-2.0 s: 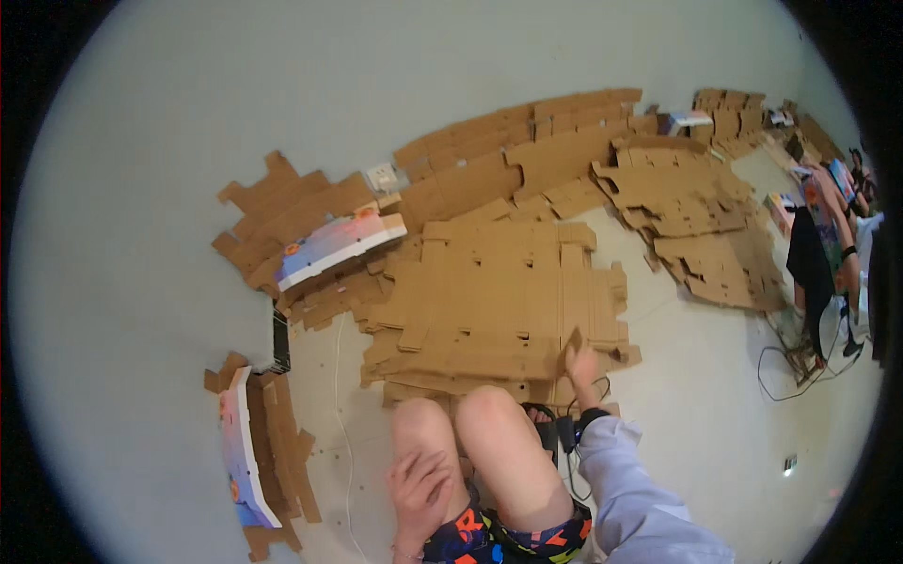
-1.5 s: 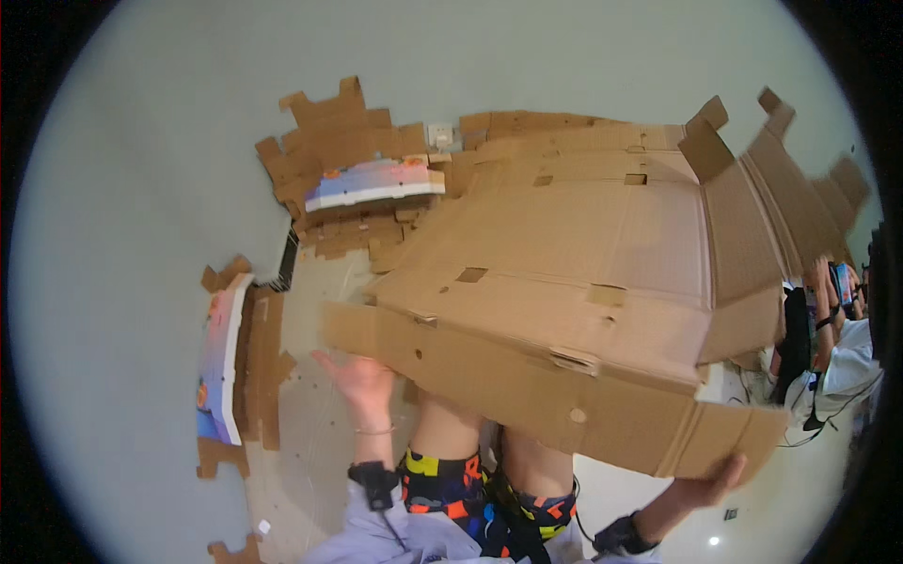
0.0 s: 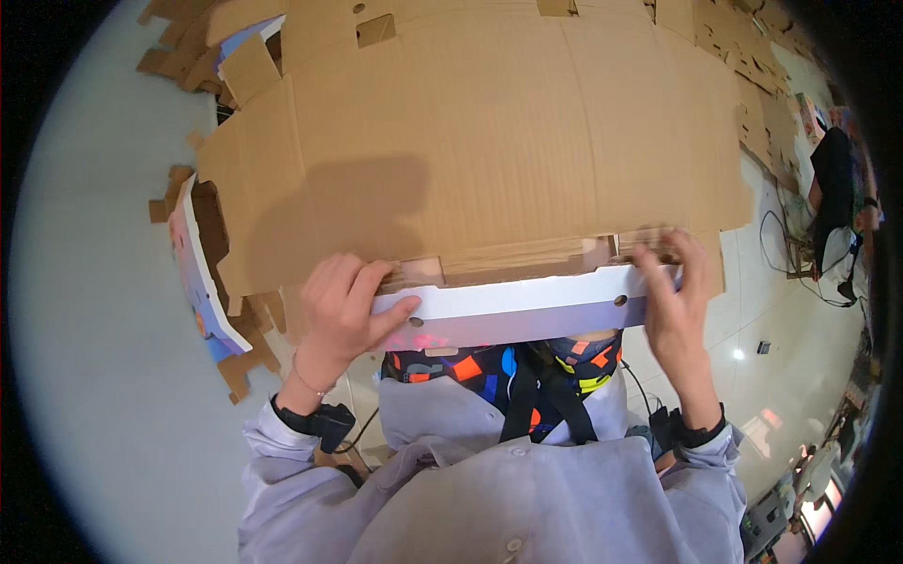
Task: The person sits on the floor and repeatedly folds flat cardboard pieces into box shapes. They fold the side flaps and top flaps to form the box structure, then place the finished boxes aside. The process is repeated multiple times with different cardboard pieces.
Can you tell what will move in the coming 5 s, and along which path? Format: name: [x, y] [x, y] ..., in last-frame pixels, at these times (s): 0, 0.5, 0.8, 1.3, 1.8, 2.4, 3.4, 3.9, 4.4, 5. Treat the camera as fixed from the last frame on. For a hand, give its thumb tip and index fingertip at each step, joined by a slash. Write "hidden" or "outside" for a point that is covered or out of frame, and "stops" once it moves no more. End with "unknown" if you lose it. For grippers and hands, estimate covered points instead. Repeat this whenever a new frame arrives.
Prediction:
flat cardboard box blank with colorful print: [487, 141] [498, 136] [489, 228] [493, 265] [506, 307] [508, 308] [522, 291] [504, 245] [509, 234] [503, 231]
left hand: [404, 304]/[382, 288] [366, 325]/[396, 304] [364, 380]/[399, 347] [397, 422]/[402, 397] [211, 113]/[242, 108] [385, 91]/[400, 63] [378, 195]/[346, 131] [365, 141]/[347, 122] [365, 141]/[361, 80] [289, 395]/[273, 382]
right hand: [650, 283]/[646, 251] [642, 302]/[629, 264] [627, 370]/[640, 339] [645, 409]/[655, 365] [762, 94]/[739, 85] [610, 112]/[606, 60] [619, 184]/[610, 120] [617, 113]/[624, 100] [644, 125]/[655, 80] [678, 328]/[668, 323]

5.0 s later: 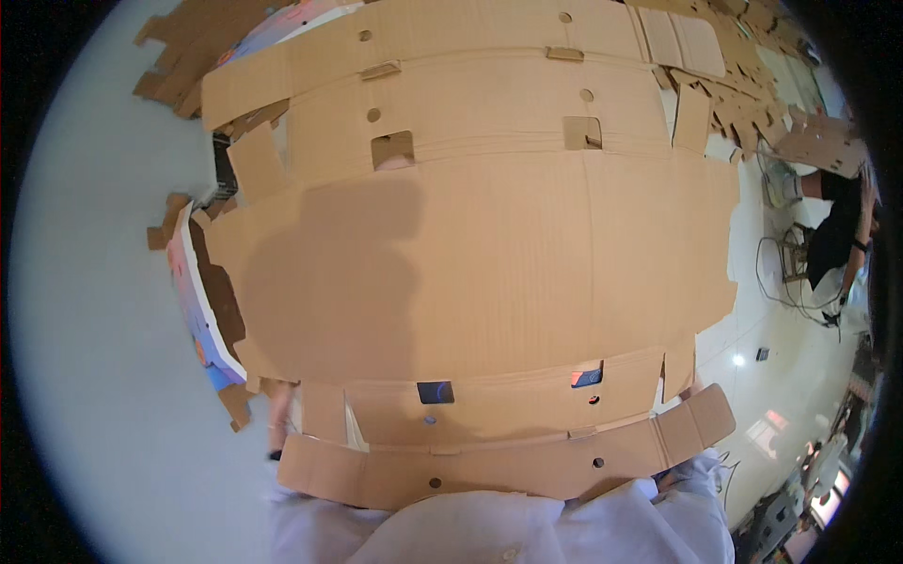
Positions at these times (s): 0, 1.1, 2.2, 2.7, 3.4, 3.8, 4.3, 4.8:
flat cardboard box blank with colorful print: [497, 261] [503, 242] [520, 238] [496, 235] [419, 124] [385, 105] hidden [729, 34]
left hand: [289, 422]/[273, 408] [322, 346]/[254, 257] [428, 313]/[325, 237] [273, 361]/[286, 329] [244, 338]/[264, 294] [245, 380]/[254, 321] unknown
right hand: [670, 348]/[660, 343] [701, 308]/[712, 247] [619, 308]/[678, 234] [694, 367]/[681, 351] [450, 465]/[437, 418] [417, 425]/[413, 403] [815, 104]/[791, 79] [626, 77]/[603, 77]

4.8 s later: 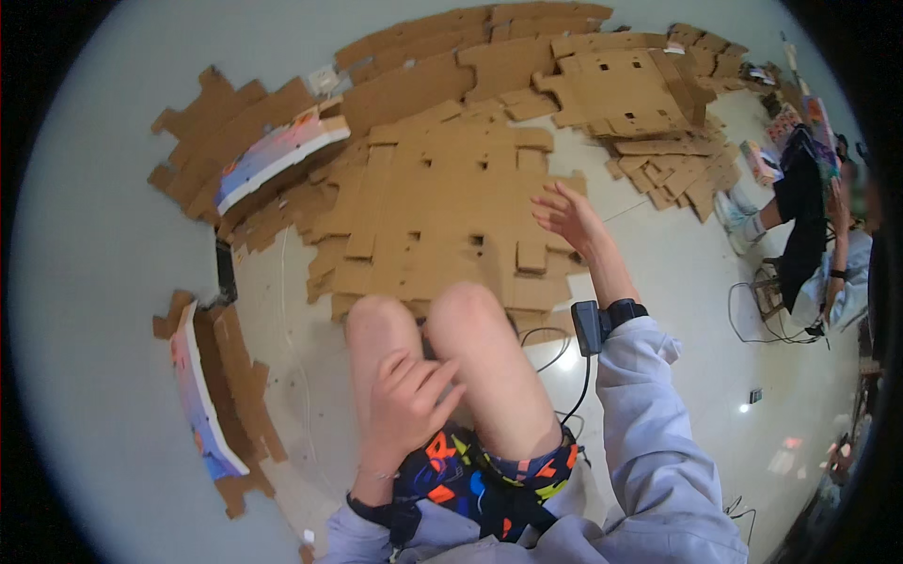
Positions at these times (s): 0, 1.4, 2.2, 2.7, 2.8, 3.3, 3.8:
flat cardboard box blank with colorful print: [451, 202] [327, 84] [408, 268] [392, 281] [392, 270] [440, 288] [434, 274]
left hand: [456, 389]/[449, 365] [405, 352]/[412, 334] [361, 541]/[270, 507] [291, 538]/[269, 525] [297, 544]/[267, 527] [352, 460]/[337, 444] [425, 389]/[398, 387]
right hand: [560, 187]/[544, 189] [712, 7]/outside [695, 503]/[705, 480] [602, 495]/[625, 501] [595, 490]/[620, 495] [531, 443]/[561, 432] [449, 408]/[445, 377]

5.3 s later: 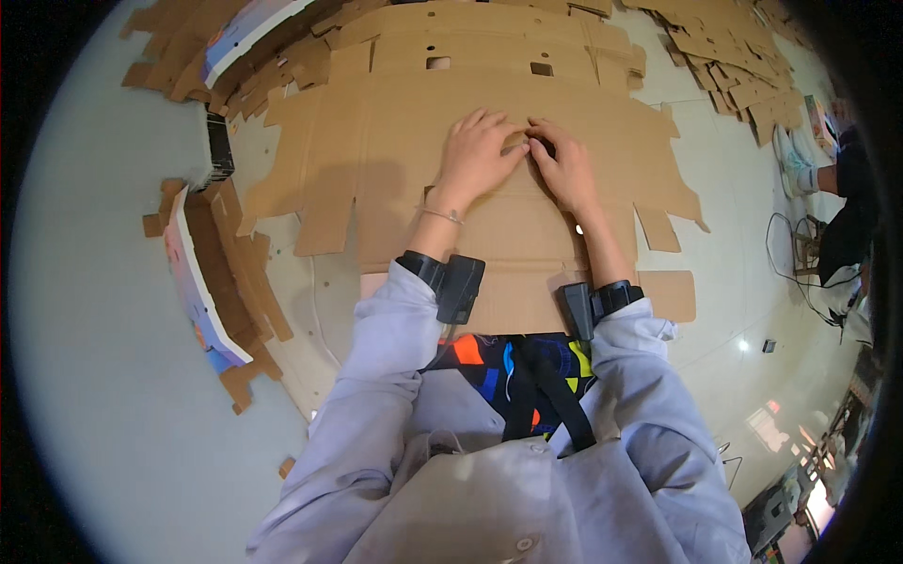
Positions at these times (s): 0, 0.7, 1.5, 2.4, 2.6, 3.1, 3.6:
left hand: [522, 149]/[515, 125] [517, 147]/[511, 125] [510, 148]/[505, 127] [511, 145]/[508, 123] [502, 146]/[497, 125] [501, 145]/[495, 123] [517, 146]/[511, 126]
right hand: [532, 141]/[530, 129] [529, 139]/[527, 130] [567, 182]/[562, 188] [648, 191]/[666, 172] [624, 194]/[661, 178] [602, 275]/[627, 261] [637, 257]/[640, 252]

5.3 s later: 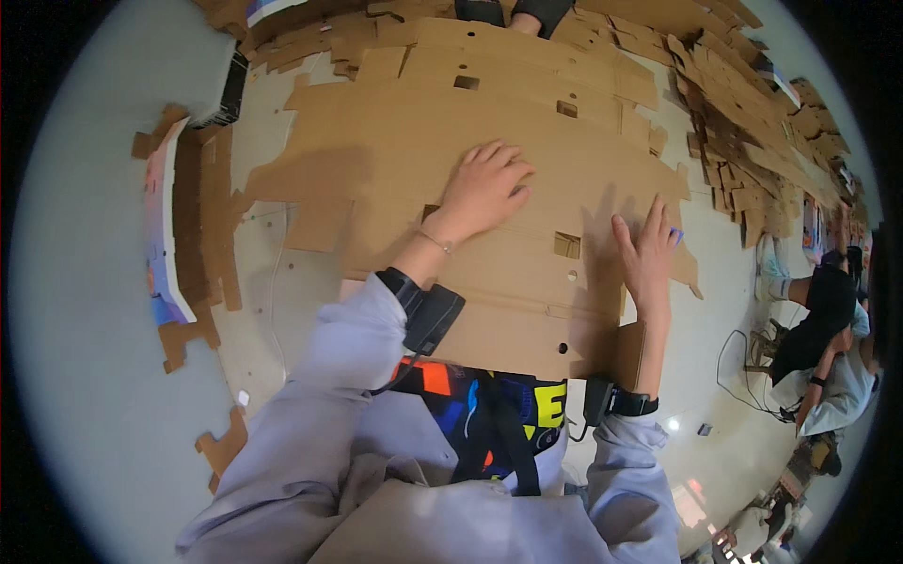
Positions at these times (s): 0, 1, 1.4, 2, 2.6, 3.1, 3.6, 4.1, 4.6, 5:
right hand: [612, 224]/[657, 201] [597, 231]/[618, 216] stops

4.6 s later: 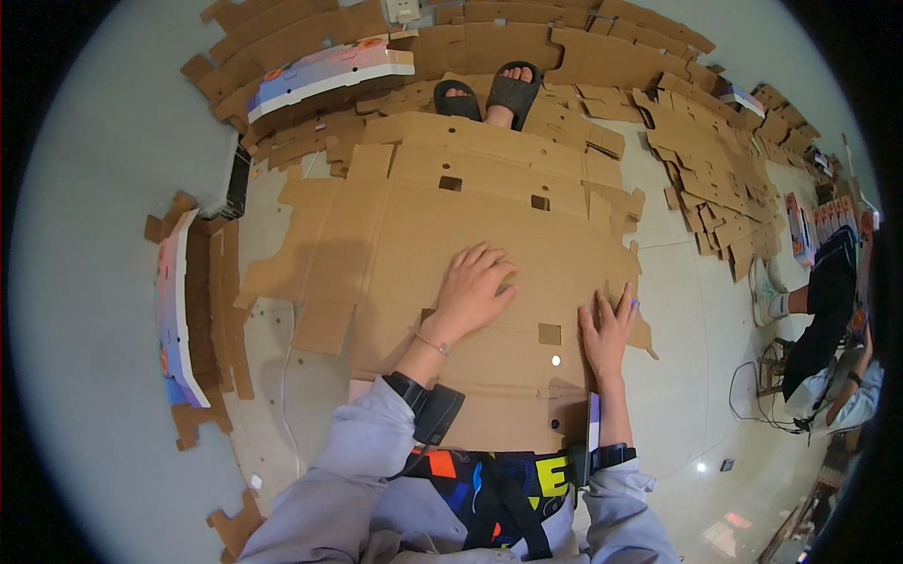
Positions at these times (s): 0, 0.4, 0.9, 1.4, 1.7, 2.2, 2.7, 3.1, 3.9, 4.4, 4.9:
flat cardboard box blank with colorful print: [490, 254] [492, 249] [490, 251] [490, 251] [490, 252] [490, 250] [491, 251] [488, 252] [480, 270] [474, 279] [440, 281]
left hand: [512, 288]/[510, 269] [510, 284]/[509, 264] [511, 285]/[509, 264] [512, 284]/[511, 263] [512, 282]/[511, 263] [510, 284]/[509, 263] [513, 284]/[511, 263] [509, 283]/[508, 264] [293, 322]/[301, 295] [318, 252]/[310, 243] [260, 299]/[261, 287]

